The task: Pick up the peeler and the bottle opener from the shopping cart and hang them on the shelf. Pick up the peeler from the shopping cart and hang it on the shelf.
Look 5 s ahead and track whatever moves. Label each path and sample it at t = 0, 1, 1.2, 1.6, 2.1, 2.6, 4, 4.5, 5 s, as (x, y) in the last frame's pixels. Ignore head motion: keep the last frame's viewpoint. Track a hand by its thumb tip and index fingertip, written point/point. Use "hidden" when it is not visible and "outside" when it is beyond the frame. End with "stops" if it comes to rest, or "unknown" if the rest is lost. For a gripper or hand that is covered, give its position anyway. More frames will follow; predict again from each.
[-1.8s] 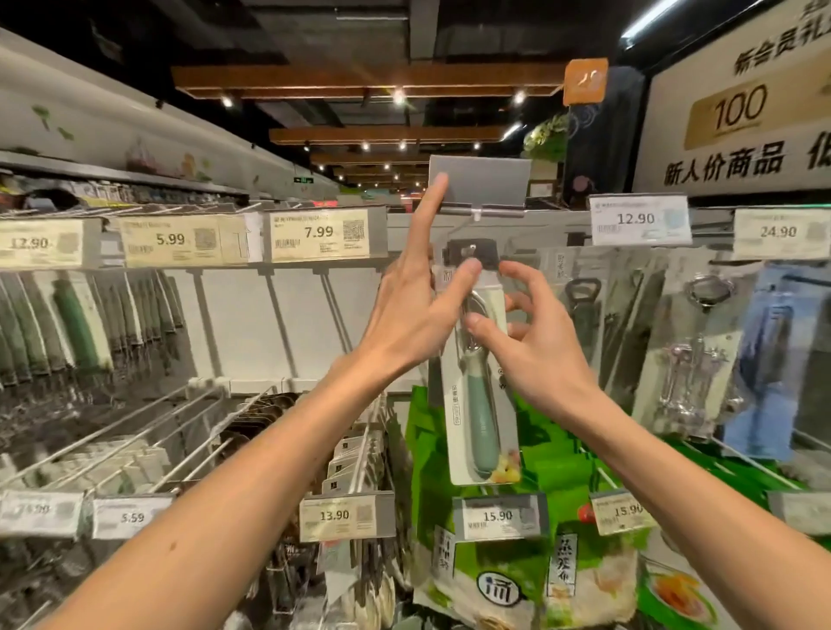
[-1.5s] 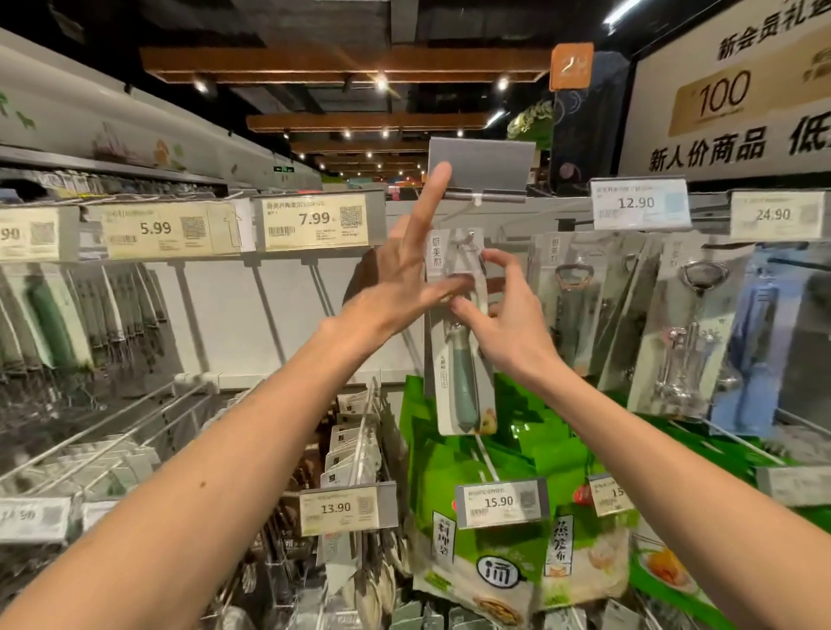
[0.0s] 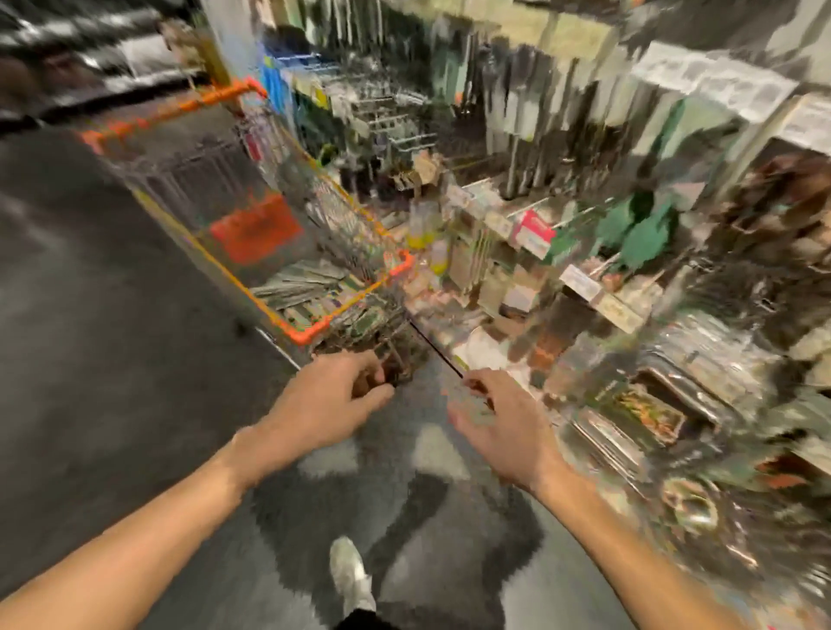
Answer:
dark green Y-peeler on card: hidden hidden hidden hidden (299, 310) (272, 256) (133, 128) (395, 71) outside
dark green Y-peeler on card: hidden hidden hidden (319, 308) (313, 307) (283, 256) (151, 180) (425, 147) (675, 70)
dark green Y-peeler on card: hidden (334, 306) (334, 306) (334, 306) (329, 300) (308, 252) (218, 185) (497, 132) (769, 26)
left hand: (394, 388)/(380, 384) (294, 286)/(291, 292) (300, 294)/(289, 304) (319, 298)/(294, 316) (308, 299)/(306, 303) (267, 245)/(264, 245) (152, 133)/(142, 115) (424, 58)/(411, 40) outside
right hand: (449, 408)/(460, 391) (324, 278)/(332, 280) (330, 280)/(336, 280) (324, 302)/(339, 296) (319, 295)/(325, 294) (302, 248)/(302, 248) (194, 155)/(194, 148) (478, 81)/(481, 75) outside

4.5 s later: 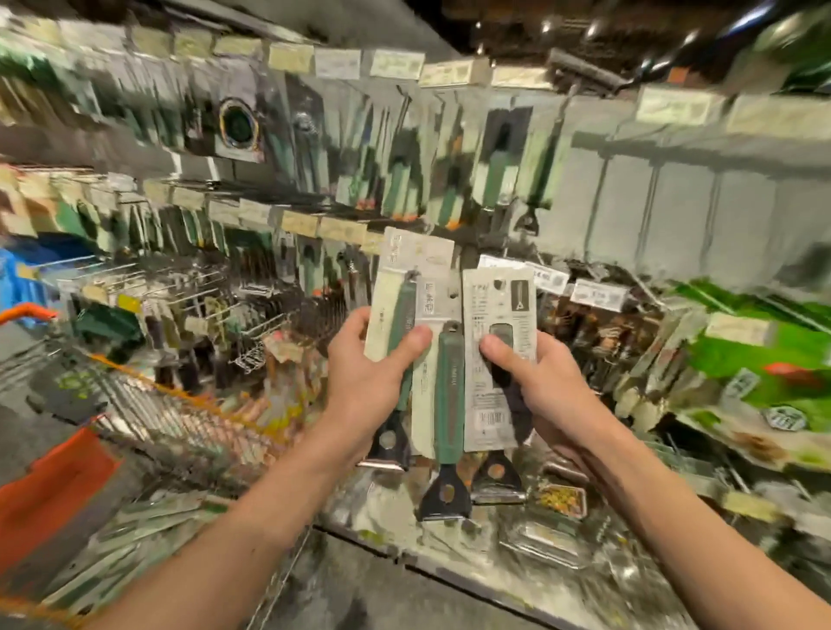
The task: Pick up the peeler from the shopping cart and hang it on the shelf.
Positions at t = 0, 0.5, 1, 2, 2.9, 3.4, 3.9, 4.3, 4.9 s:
dark green Y-peeler on card: (397, 340) (546, 242) (550, 168) (548, 154) (555, 166) stops
dark green Y-peeler on card: (445, 396) (578, 301) (574, 208) (569, 203) (593, 220) (603, 215) (621, 157) (618, 130) (612, 145)
dark green Y-peeler on card: (499, 370) (615, 283) (611, 201) (606, 195) (646, 225) (696, 232) (700, 205) (668, 144) (653, 157)
cream 12.90 price tag flap: (678, 107) (678, 107) (678, 107) (678, 107) (678, 107) (678, 107) (696, 84) (697, 70) (697, 69)
left hand: (426, 329)/(405, 315) (563, 227)/(551, 223) (558, 153)/(547, 118) (551, 162)/(552, 159) (611, 184)/(623, 177) (622, 169)/(630, 188) (649, 127)/(666, 73) (624, 108)/(669, 41) (620, 121)/(663, 49)
right hand: (478, 340)/(473, 333) (605, 255)/(598, 246) (603, 174)/(604, 169) (598, 172)/(599, 167) (645, 197)/(649, 187) (740, 171)/(689, 198) (701, 158)/(690, 175) (646, 145)/(684, 129) (637, 159)/(683, 145)

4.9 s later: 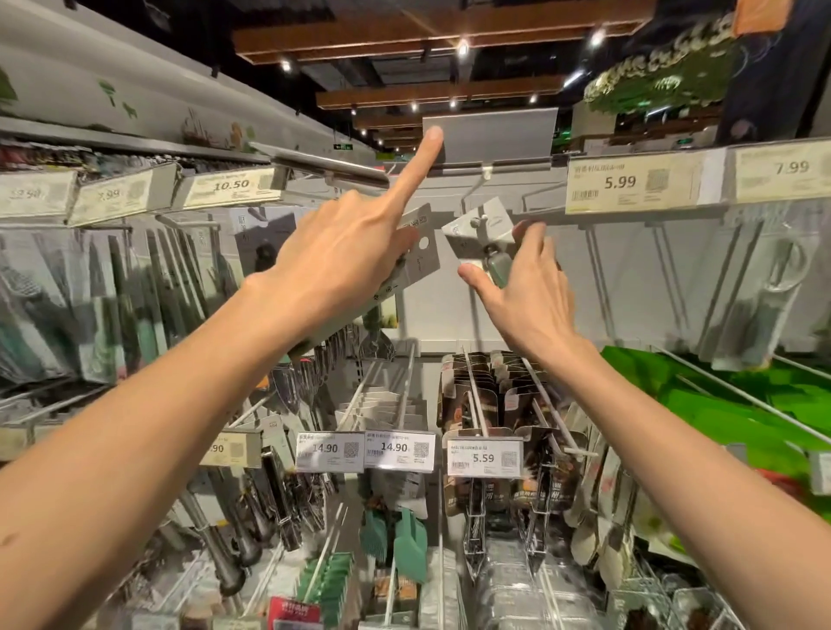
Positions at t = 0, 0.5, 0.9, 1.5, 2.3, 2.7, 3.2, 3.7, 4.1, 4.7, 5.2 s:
dark green Y-peeler on card: (405, 266) (414, 262) (421, 299) (457, 320) (490, 309) (481, 296) (468, 303) hidden hidden hidden hidden
dark green Y-peeler on card: (490, 253) (483, 281) (465, 298) hidden hidden hidden hidden hidden hidden hidden hidden
cream 12.90 price tag flap: (490, 136) (489, 139) (489, 137) (496, 132) (491, 189) (491, 189) (491, 189) hidden hidden hidden hidden
left hand: (412, 224)/(425, 115) (419, 228)/(419, 121) (446, 223)/(430, 123) (464, 223)/(432, 135) (475, 299)/(448, 253) (466, 290)/(448, 248) (368, 434)/(346, 456) outside outside outside outside
right hand: (467, 261)/(522, 231) (466, 276)/(502, 234) (461, 319)/(473, 295) (466, 319)/(515, 242) (480, 305)/(511, 247) (474, 294)/(498, 243) (443, 474)/(461, 477) outside outside outside outside

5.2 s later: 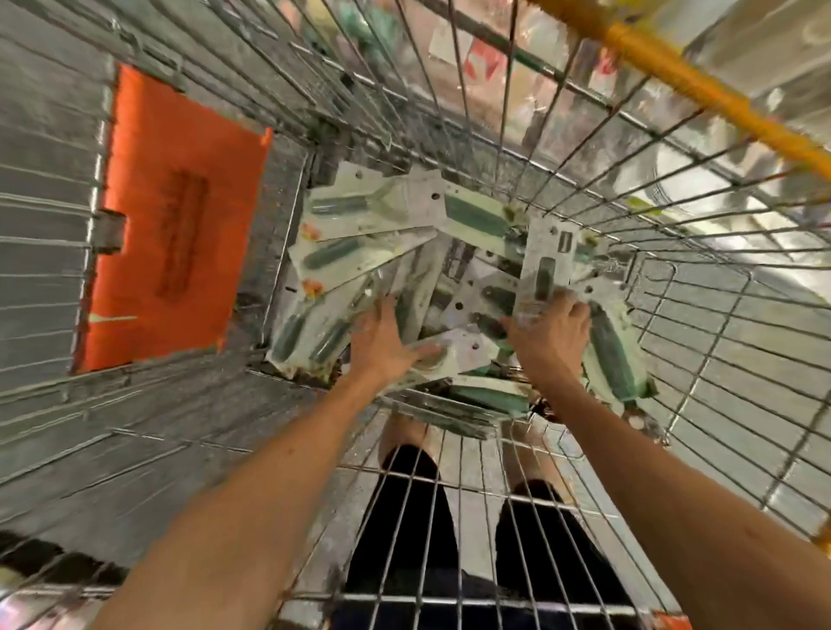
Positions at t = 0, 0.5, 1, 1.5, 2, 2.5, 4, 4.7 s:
light green peeler in card pack: (415, 288) (415, 288) (445, 291) (454, 281) (525, 332) hidden hidden hidden
light green peeler in card pack: (439, 356) (432, 365) (422, 364) (396, 387) (395, 445) hidden hidden hidden
dark green Y-peeler on card: (545, 275) (501, 296) (484, 290) (506, 288) (560, 330) outside hidden hidden
left hand: (443, 344)/(386, 292) (451, 358)/(395, 293) (455, 376)/(427, 318) (443, 360)/(434, 364) (456, 420)/(445, 406) unknown
right hand: (499, 318)/(560, 293) (509, 337)/(494, 332) (495, 328)/(492, 329) (522, 331)/(513, 323) (581, 405)/(563, 394) unknown

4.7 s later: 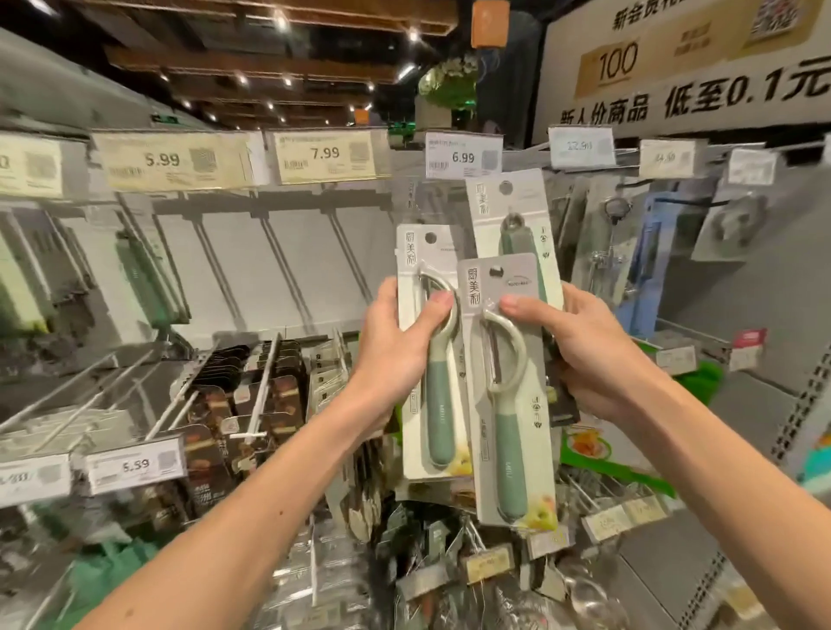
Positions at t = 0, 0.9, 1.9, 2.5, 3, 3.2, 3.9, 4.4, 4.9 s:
white 6.99 price tag flap: (464, 156) (493, 123) (477, 110) (466, 109) (466, 109) (466, 109) (466, 109) (466, 109) hidden
light green peeler in card pack: (432, 353) (437, 270) (449, 248) hidden hidden hidden hidden hidden hidden
light green peeler in card pack: (509, 392) (528, 331) (515, 310) (502, 329) (452, 284) (426, 278) (453, 252) hidden hidden
dark green Y-peeler on card: (519, 247) (560, 219) (528, 207) (509, 221) (540, 218) (535, 215) (532, 220) (488, 302) (354, 366)
left hand: (450, 288)/(441, 281) (441, 178)/(452, 125) (437, 197)/(442, 103) (500, 269)/(449, 219) (452, 213)/(422, 173) (431, 194)/(399, 158) (463, 211)/(437, 196) (473, 259)/(457, 246) (346, 307)/(315, 295)
right hand: (501, 303)/(495, 289) (537, 264)/(534, 250) (512, 252)/(509, 235) (493, 267)/(490, 246) (540, 212)/(514, 219) (530, 207)/(513, 217) (527, 210)/(512, 214) (492, 294)/(469, 292) (356, 382)/(358, 345)

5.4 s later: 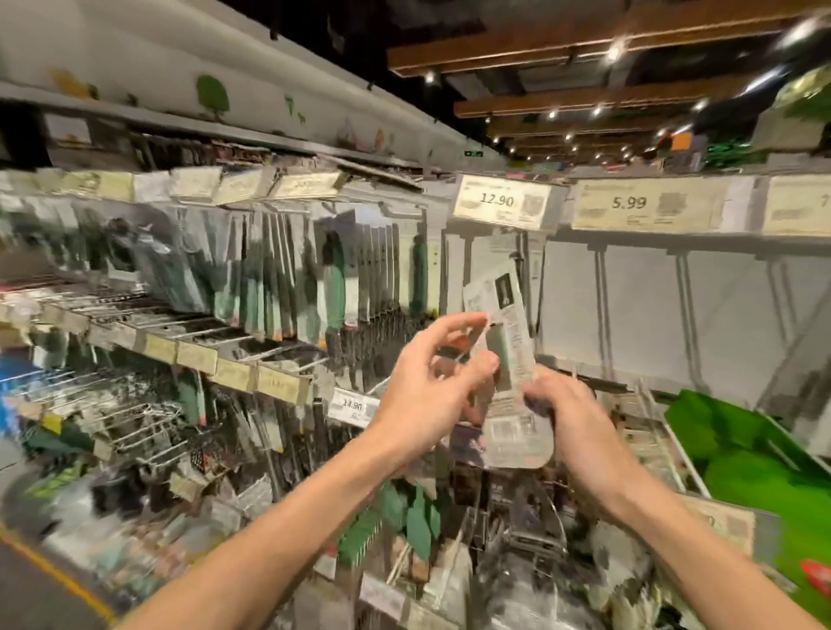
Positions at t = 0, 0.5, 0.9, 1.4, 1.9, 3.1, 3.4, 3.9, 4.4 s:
dark green Y-peeler on card: (506, 370) (398, 307) (380, 285) (376, 289) (403, 269) hidden hidden hidden hidden
left hand: (494, 354)/(492, 317) (417, 268)/(417, 272) (386, 243)/(354, 208) (375, 240)/(378, 222) (395, 259)/(403, 249) outside outside outside outside
right hand: (513, 377)/(485, 399) (397, 290)/(408, 256) (371, 284)/(396, 237) (367, 284)/(393, 238) (398, 292)/(413, 260) outside outside outside outside

